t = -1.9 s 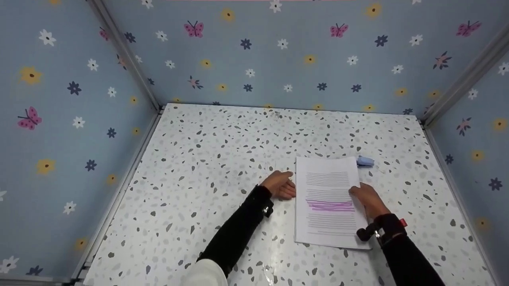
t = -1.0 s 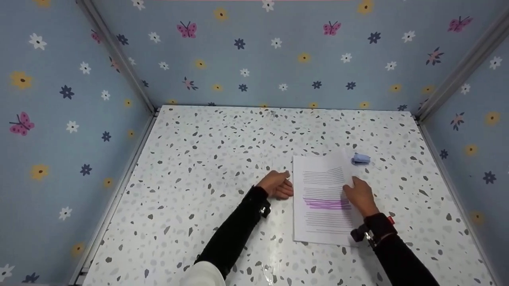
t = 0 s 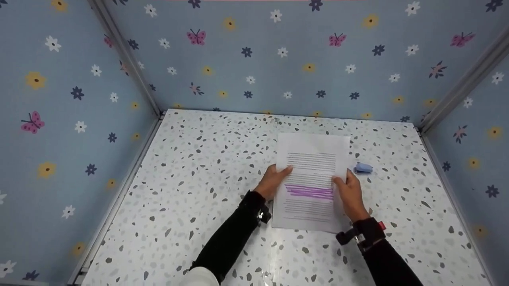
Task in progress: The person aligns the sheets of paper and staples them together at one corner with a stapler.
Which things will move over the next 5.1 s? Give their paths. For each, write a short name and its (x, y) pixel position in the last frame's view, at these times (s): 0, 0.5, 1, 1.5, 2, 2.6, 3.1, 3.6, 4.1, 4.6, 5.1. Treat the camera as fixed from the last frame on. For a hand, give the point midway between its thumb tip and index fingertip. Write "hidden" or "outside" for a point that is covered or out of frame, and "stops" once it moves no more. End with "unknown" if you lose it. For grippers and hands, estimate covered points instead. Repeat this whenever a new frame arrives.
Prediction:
stack of printed paper sheets with purple highlighting: (310, 182) (302, 180) (300, 172) (298, 176) (296, 179) (297, 183) (297, 191) (296, 192) (297, 195) stops
left hand: (289, 163) (283, 161) (279, 155) (277, 148) (276, 147) (278, 149) (278, 148) (273, 141) (273, 145) stops
right hand: (328, 168) (311, 172) (311, 168) (309, 170) (313, 162) (312, 157) (315, 154) (313, 155) (313, 157) (318, 148) (317, 150)

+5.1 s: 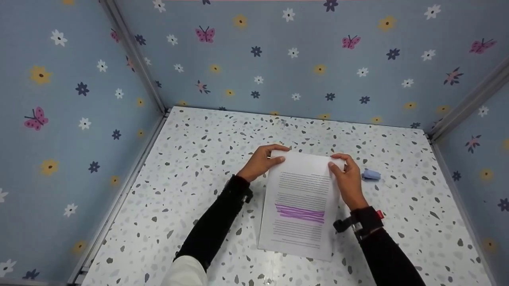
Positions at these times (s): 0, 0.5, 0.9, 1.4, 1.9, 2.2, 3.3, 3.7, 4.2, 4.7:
small light blue stapler: (371, 175) (371, 175) (371, 175) (371, 175) (371, 175) (371, 175) (369, 175) (367, 174) (339, 175) (333, 176)
left hand: (280, 151) (279, 151) (278, 160) (277, 161) (273, 167) stops
right hand: (325, 156) (316, 168) (319, 165) (322, 166) (321, 170) (319, 174) (363, 171) (360, 172) (333, 173) (326, 174)

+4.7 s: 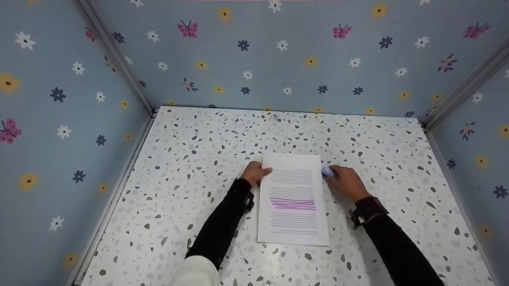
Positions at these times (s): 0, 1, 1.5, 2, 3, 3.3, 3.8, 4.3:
small light blue stapler: (328, 172) (324, 173) (321, 162) (321, 163) (319, 164) (320, 163) (317, 162) hidden
right hand: (321, 169) (317, 171) (315, 159) stops

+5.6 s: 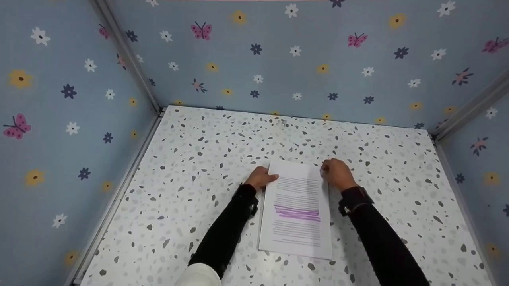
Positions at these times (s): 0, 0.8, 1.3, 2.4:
small light blue stapler: (324, 171) (328, 171) (337, 170) (364, 179)
right hand: (317, 169) (319, 168) (332, 166) (357, 173)

